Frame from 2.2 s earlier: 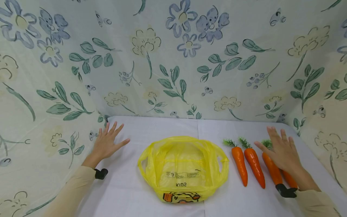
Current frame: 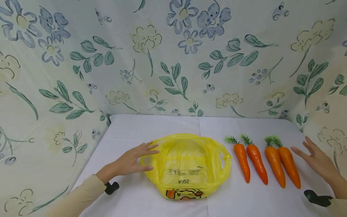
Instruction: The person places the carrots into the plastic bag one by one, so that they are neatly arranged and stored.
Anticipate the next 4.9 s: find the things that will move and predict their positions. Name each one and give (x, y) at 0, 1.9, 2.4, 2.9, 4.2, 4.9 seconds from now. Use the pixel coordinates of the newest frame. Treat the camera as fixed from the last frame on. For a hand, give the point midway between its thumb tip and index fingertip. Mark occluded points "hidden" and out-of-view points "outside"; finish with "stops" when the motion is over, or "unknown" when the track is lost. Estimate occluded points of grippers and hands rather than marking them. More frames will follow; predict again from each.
orange toy carrot: (289, 165) hidden hidden (295, 162) (272, 151) (257, 154)
left hand: (158, 160) (162, 175) unknown

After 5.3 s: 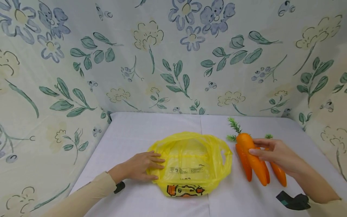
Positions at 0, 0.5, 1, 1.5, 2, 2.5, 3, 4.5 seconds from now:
orange toy carrot: (251, 156) (231, 158) (219, 159) (210, 166) (203, 171) (195, 168) (188, 166) (176, 161)
right hand: (253, 146) (231, 148) (218, 150) (208, 158) (199, 164) (192, 162) (189, 159) (180, 154)

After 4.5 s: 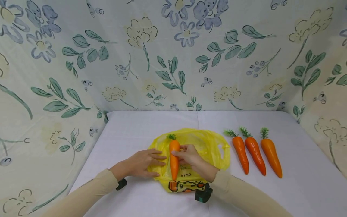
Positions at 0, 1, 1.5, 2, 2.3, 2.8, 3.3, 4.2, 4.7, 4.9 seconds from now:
right hand: (178, 151) (175, 152) (174, 155) (174, 156) (174, 156) (178, 151) (186, 142) (224, 126) (237, 126) (241, 128)

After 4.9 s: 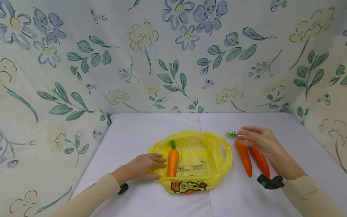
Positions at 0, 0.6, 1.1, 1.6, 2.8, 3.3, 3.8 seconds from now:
right hand: (243, 129) (255, 133) (268, 135) (281, 136) (289, 148) (283, 149) (281, 149)

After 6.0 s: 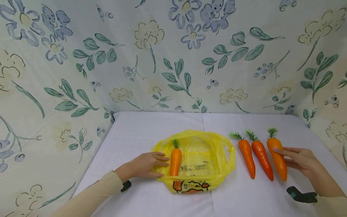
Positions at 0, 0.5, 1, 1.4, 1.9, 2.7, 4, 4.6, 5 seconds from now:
orange toy carrot: (277, 158) (268, 157) (256, 156) (245, 155) (230, 156) (215, 163) (205, 167) (203, 164) (199, 162)
right hand: (286, 149) (275, 147) (261, 145) (247, 144) (231, 145) (214, 152) (201, 159) (199, 158) (197, 155)

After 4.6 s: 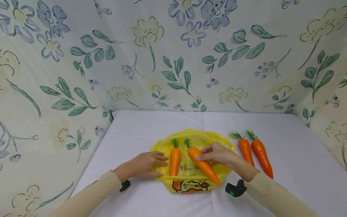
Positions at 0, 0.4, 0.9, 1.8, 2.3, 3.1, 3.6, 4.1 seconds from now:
orange toy carrot: (203, 164) (199, 161) (194, 161) (189, 157) (187, 158) (186, 157) (185, 159) (185, 160)
right hand: (199, 157) (197, 155) (194, 153) (190, 149) (189, 150) (189, 150) (189, 153) (188, 155)

